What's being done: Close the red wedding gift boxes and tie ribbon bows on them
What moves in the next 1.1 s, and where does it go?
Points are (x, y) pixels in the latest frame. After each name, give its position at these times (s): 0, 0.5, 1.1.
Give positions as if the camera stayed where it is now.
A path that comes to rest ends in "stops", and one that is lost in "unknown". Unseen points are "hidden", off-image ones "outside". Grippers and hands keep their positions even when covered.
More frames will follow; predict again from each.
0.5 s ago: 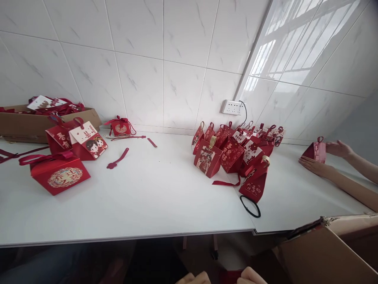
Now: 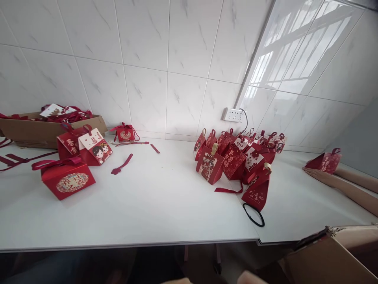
clear plastic drink bottle with white cap: hidden (229, 208) (198, 156)

